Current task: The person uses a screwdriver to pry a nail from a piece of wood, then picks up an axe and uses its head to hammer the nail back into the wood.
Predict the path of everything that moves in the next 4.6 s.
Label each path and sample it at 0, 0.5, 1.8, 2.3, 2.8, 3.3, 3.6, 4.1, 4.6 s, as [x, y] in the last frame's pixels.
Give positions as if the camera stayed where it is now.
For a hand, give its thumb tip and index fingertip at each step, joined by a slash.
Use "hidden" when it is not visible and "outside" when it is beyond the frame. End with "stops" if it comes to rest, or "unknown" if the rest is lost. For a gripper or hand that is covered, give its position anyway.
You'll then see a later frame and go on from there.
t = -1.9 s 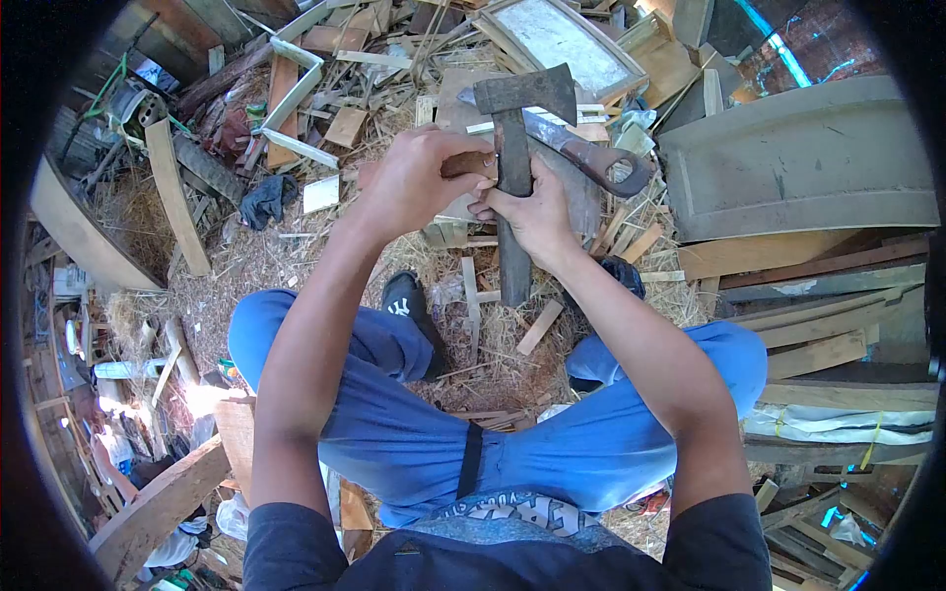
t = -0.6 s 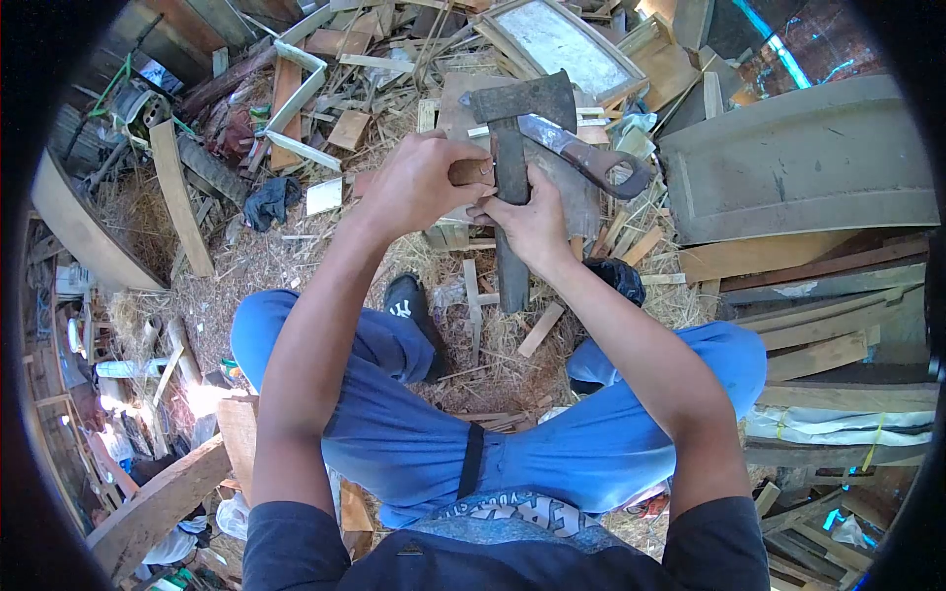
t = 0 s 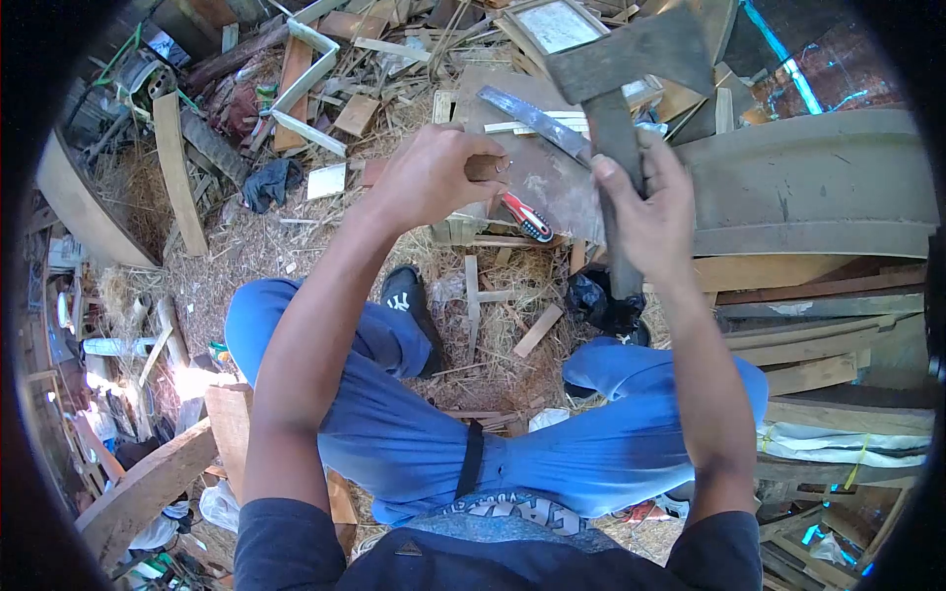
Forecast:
axe with dark handle: [615, 130] [597, 147] [575, 149] [589, 159] [593, 184] [574, 190] [573, 190] [573, 208] [573, 208]
right hand: [587, 161]/[600, 130] [594, 175]/[597, 128] [579, 184]/[568, 135] [585, 177]/[589, 135] [567, 175]/[571, 159] [554, 179]/[566, 164] [553, 185]/[568, 170] [533, 273]/[542, 279] [500, 337]/[489, 320]

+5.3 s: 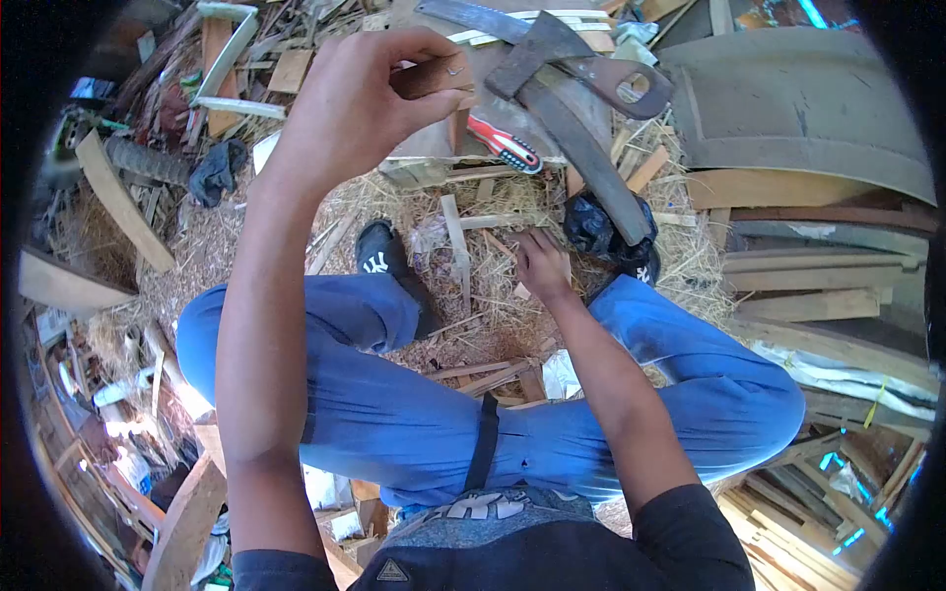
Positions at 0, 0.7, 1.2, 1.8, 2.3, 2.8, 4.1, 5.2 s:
reddish-brown wood strip with nail: [399, 89] [442, 81] [447, 77] [436, 81] [431, 85] [450, 41] [401, 108] [370, 164]
orange-brown wood strip: [460, 130] [468, 126] [467, 127] [468, 127] [465, 122] [466, 101] [483, 59] [447, 65]
left hand: [456, 92]/[443, 47] [492, 90]/[482, 48] [492, 95]/[488, 52] [490, 97]/[475, 60] [484, 97]/[470, 59] [504, 45]/[481, 17] [452, 118]/[444, 63] [421, 161]/[416, 123]
right hand: [522, 249]/[513, 233] [589, 244]/[595, 219] [604, 218]/[610, 203] [613, 216]/[600, 218] [620, 221]/[622, 212] [616, 225]/[620, 215] [625, 136]/[624, 129] [459, 123]/[462, 116]

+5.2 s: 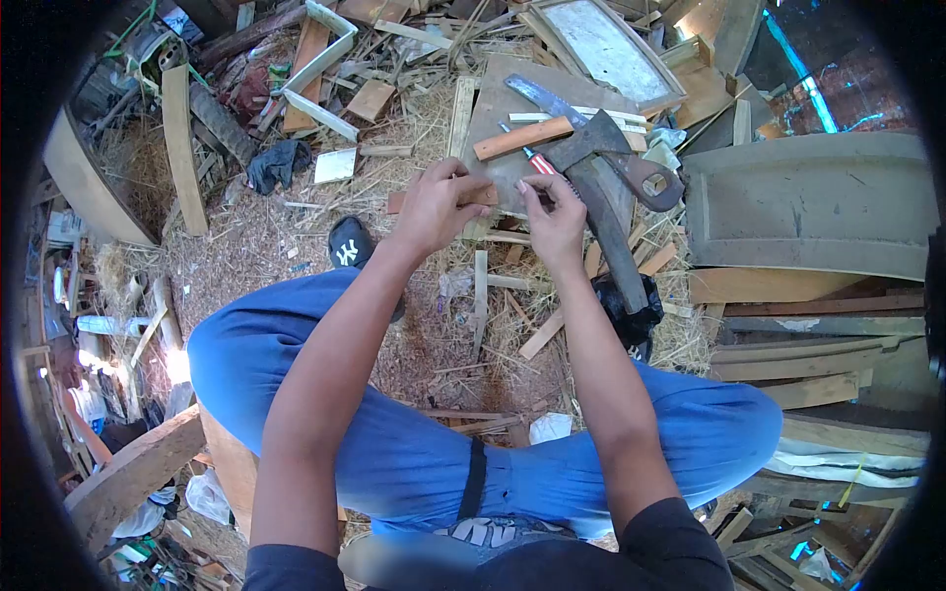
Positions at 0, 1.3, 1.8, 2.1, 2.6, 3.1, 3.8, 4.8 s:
small metal nail: [519, 185] [507, 190] [504, 188] [502, 187] [494, 190] [500, 190] [502, 195] [503, 197]
left hand: [483, 208]/[487, 177] [493, 203]/[491, 181] [492, 203]/[490, 180] [493, 202]/[490, 180] [489, 202]/[488, 181] [493, 200]/[496, 184] [495, 198]/[498, 187] [501, 200]/[499, 195]
right hand: [520, 186]/[523, 181] [514, 193]/[516, 183] [511, 192]/[512, 183] [511, 192]/[511, 183] [504, 196]/[504, 187] [507, 196]/[509, 189] [507, 199]/[511, 192] [585, 197]/[610, 195]

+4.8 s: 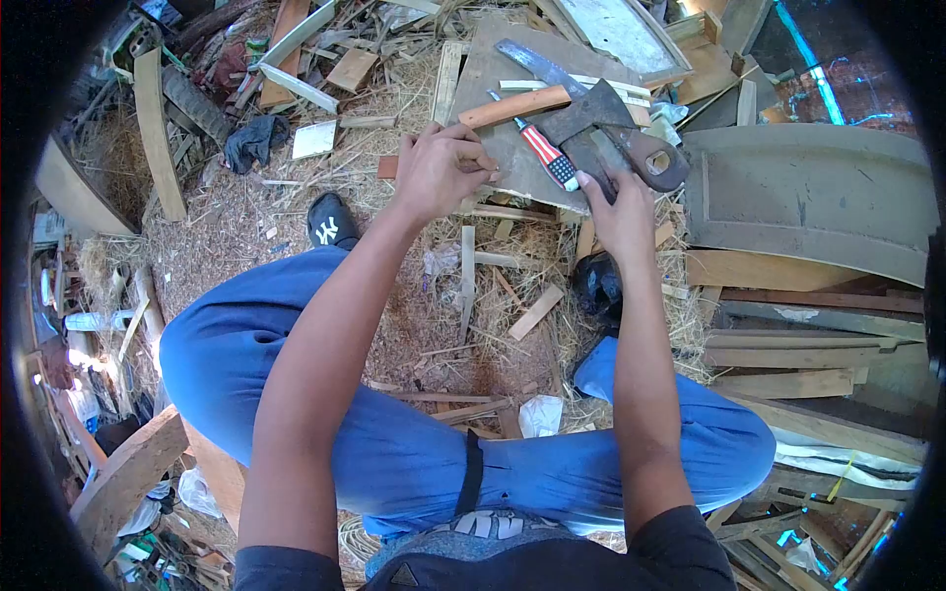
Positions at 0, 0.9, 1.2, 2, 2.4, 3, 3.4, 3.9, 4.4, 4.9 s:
axe with dark handle: [603, 177] [582, 169] [557, 194] [552, 180] [552, 179] [562, 176] [556, 177] stops
right hand: [584, 173]/[610, 171] [582, 197]/[590, 133] [564, 222]/[556, 161] [559, 211]/[556, 150] [560, 212]/[556, 152] [552, 182]/[564, 147] [544, 180]/[553, 153] stops

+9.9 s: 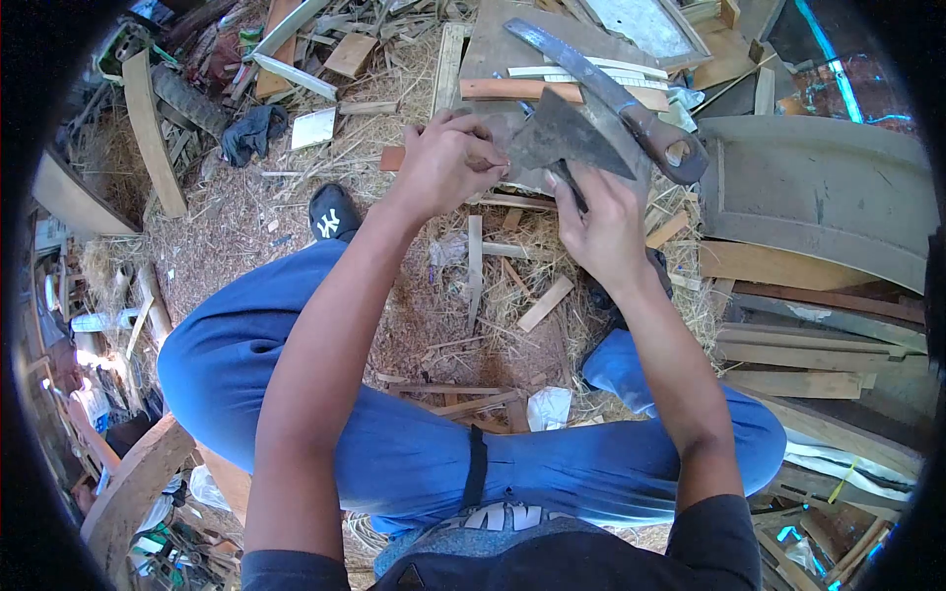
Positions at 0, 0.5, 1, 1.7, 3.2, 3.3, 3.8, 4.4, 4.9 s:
axe with dark handle: [568, 180] [566, 176] [562, 180] [571, 174] [526, 158] [523, 157] [525, 152] [526, 150] [520, 156]
reddish-brown wood strip with nail: [442, 161] [443, 160] [442, 160] [442, 159] [409, 160] stops
left hand: [495, 173]/[495, 162] [494, 171]/[496, 160] [491, 170]/[498, 159] [488, 177]/[502, 146] [453, 165]/[469, 152] stops
right hand: [558, 178]/[560, 165] [555, 178]/[560, 164] [556, 181]/[557, 163] [563, 174]/[566, 150] [517, 159]/[518, 134] stops

